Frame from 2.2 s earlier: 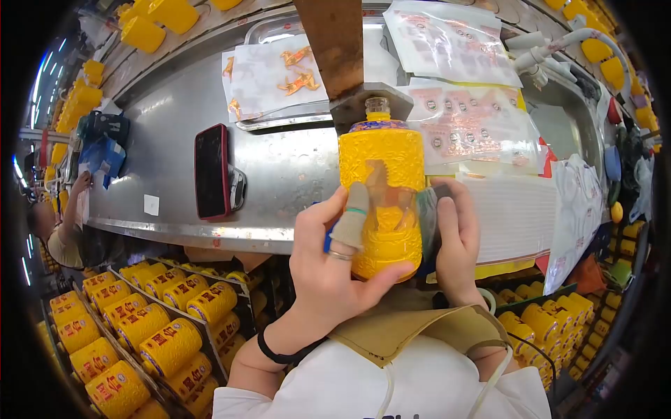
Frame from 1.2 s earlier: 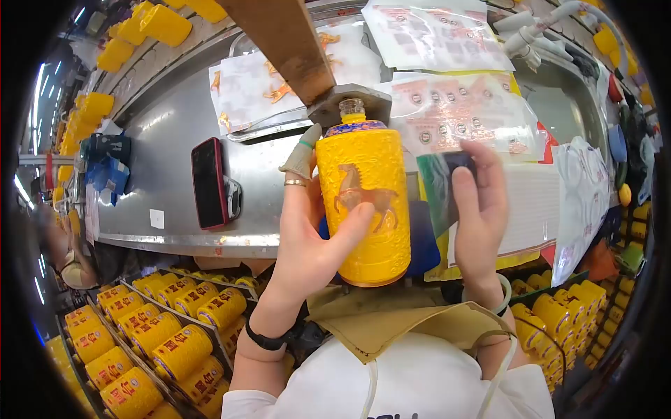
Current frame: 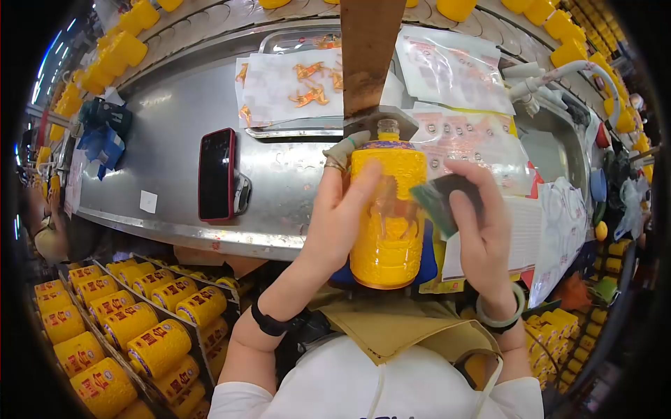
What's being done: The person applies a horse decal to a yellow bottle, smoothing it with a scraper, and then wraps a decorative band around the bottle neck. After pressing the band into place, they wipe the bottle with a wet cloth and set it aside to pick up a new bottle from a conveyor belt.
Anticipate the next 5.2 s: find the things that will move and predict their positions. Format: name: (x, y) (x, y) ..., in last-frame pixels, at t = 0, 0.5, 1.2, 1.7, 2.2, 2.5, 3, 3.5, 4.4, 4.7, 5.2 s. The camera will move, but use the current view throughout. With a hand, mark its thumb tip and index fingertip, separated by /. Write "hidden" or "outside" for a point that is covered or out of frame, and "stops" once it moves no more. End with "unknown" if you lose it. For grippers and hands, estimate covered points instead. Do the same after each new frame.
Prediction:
yellow bottle with horse decal: (388, 212) (381, 218) (402, 212) (398, 207) (399, 207) (402, 211) (405, 217) (400, 213) (394, 212) stops
green and black scraper: (445, 202) (379, 167) (446, 245) (429, 242) (434, 244) (442, 227) (485, 175) (498, 183) (520, 197) (451, 264) (445, 256)
left hand: (374, 165)/(368, 137) (296, 171)/(329, 152) (392, 272)/(379, 213) (413, 284)/(399, 222) (422, 276)/(421, 209) (411, 274)/(391, 208) (405, 275)/(380, 211) (401, 274)/(374, 211) (399, 267)/(372, 206) (390, 268)/(345, 195) (385, 254)/(357, 189)
right hand: (453, 198)/(451, 170) (397, 197)/(377, 182) (444, 252)/(455, 230) (437, 233)/(438, 208) (442, 235)/(444, 210) (446, 228)/(449, 202) (486, 173)/(494, 154) (544, 123)/(547, 132) (492, 187)/(499, 185) (415, 263)/(422, 257) (410, 252)/(421, 246)

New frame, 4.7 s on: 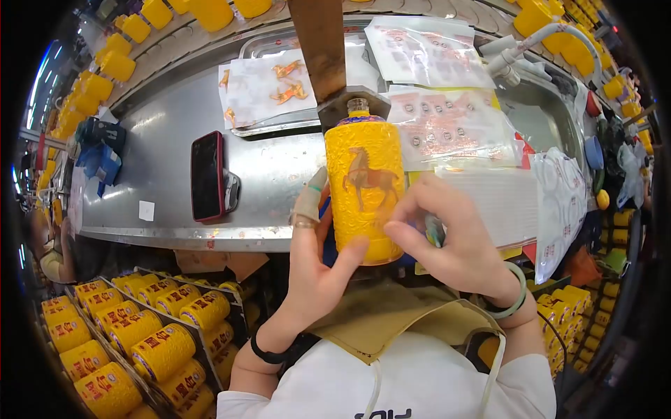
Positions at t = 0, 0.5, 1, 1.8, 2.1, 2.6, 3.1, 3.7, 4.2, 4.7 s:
green and black scraper: (433, 229) (430, 226) (430, 228) (429, 228) (428, 228) (428, 227) (417, 188) (380, 185) (398, 251) (433, 233)
left hand: (371, 241)/(321, 175) (365, 228)/(333, 167) unknown
right hand: (395, 232)/(402, 225) (392, 225)/(405, 219) (390, 227)/(406, 221) (387, 227)/(407, 220) (388, 227)/(406, 221) (387, 225)/(407, 220) (431, 196)/(423, 160) (406, 203)/(376, 178) (403, 279)/(387, 270) (440, 219)/(443, 203)

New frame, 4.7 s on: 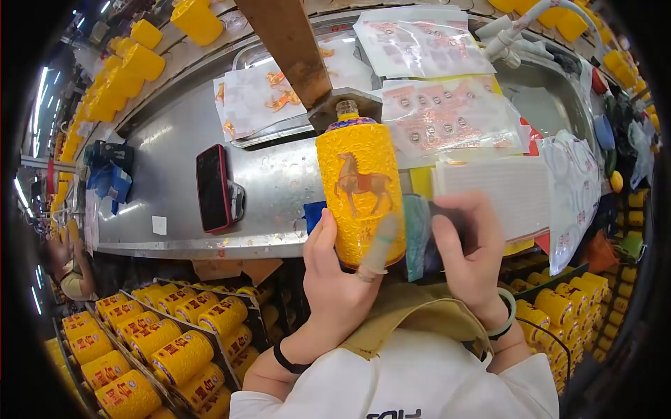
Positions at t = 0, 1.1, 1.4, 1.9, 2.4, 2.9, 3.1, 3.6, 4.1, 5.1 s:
green and black scraper: (430, 235) (370, 263) (415, 254) (427, 206) (417, 240) (409, 256) (411, 255) (417, 257) (415, 256) (333, 136)
left hand: (370, 254)/(372, 218) (358, 259)/(338, 232) (373, 254)/(340, 224) (371, 258)/(335, 225) (396, 270)/(358, 199) (397, 273)/(362, 202) (404, 266)/(368, 200) (402, 263)/(350, 210) (406, 263)/(375, 205) (366, 267)/(319, 202)
right hand: (437, 220)/(439, 203) (373, 247)/(374, 236) (422, 237)/(425, 226) (431, 186)/(433, 174) (426, 226)/(426, 209) (374, 270)/(405, 192) (380, 271)/(402, 194) (381, 273)/(403, 195) (382, 270)/(401, 195) (363, 125)/(327, 98)

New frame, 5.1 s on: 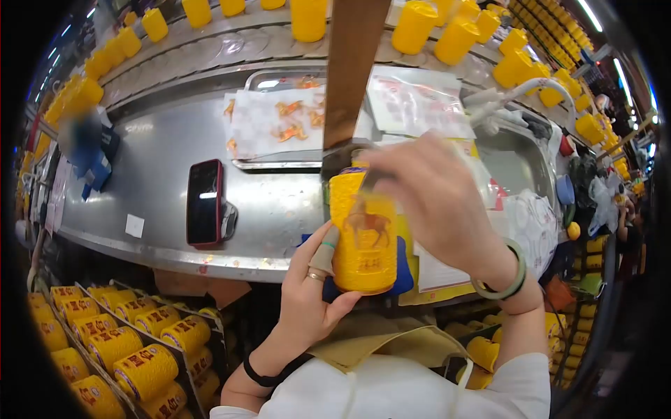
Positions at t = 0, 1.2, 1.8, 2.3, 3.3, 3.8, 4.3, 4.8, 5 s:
green and black scraper: (375, 179) (366, 220) (422, 249) (421, 253) (398, 285) (397, 286) (398, 284) (426, 250) (422, 211)
left hand: (369, 290)/(333, 231) (367, 318)/(327, 249) (371, 294)/(356, 257) (371, 285)/(363, 249) (375, 283)/(352, 225) (395, 285)/(381, 218) (377, 291)/(348, 227) (383, 295)/(356, 217) (371, 281)/(350, 217)
right hand: (396, 175)/(381, 150) (388, 231)/(381, 206) (427, 242)/(429, 230) (434, 238)/(432, 227) (360, 297)/(396, 231) (364, 294)/(397, 230) (360, 296)/(394, 228) (397, 266)/(405, 219) (404, 212)/(399, 180)

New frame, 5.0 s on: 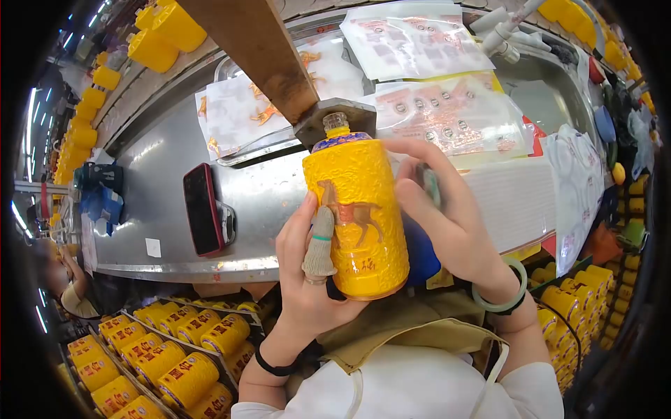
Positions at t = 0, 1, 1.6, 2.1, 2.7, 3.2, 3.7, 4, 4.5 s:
green and black scraper: (429, 184) (422, 174) (436, 214) (370, 190) (375, 256) (375, 321) (412, 260) (411, 264) (427, 183)
small red lettering decal: (364, 264) (360, 267) (360, 265) (392, 256) (376, 259) (364, 260) stops
left hand: (380, 276)/(329, 210) (390, 280)/(330, 204) (380, 271)/(330, 211) (374, 278)/(310, 218) (365, 281)/(311, 215) (380, 289)/(318, 218) (376, 279)/(352, 228) (375, 280)/(363, 224) (375, 286)/(310, 225)
right hand: (402, 191)/(391, 146) (381, 185)/(384, 148) (450, 174)/(401, 165) (383, 188)/(357, 157) (393, 293)/(371, 300) (401, 309)/(387, 312) (419, 247)/(413, 220) (419, 246)/(411, 220) (429, 172)/(428, 151)

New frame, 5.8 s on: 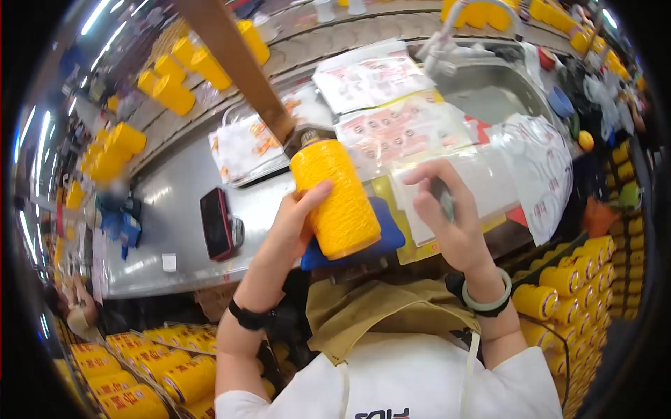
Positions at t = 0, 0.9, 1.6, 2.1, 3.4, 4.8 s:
yellow bottle with horse decal: (332, 195) (589, 345) (554, 388) (578, 373) hidden hidden
green and black scraper: (443, 199) hidden hidden hidden hidden (363, 122)
plain yellow bottle: hidden hidden hidden hidden (249, 45) (143, 159)
plain yellow bottle: hidden hidden hidden hidden outside (313, 208)
left hand: (335, 188)/(337, 187) (497, 311)/(514, 214) (484, 258)/(497, 207) (457, 247)/(477, 205) (259, 38)/(236, 40) (340, 232)/(315, 169)
right hand: (408, 202)/(415, 179) (607, 364)/(610, 362) (561, 391)/(561, 394) unknown

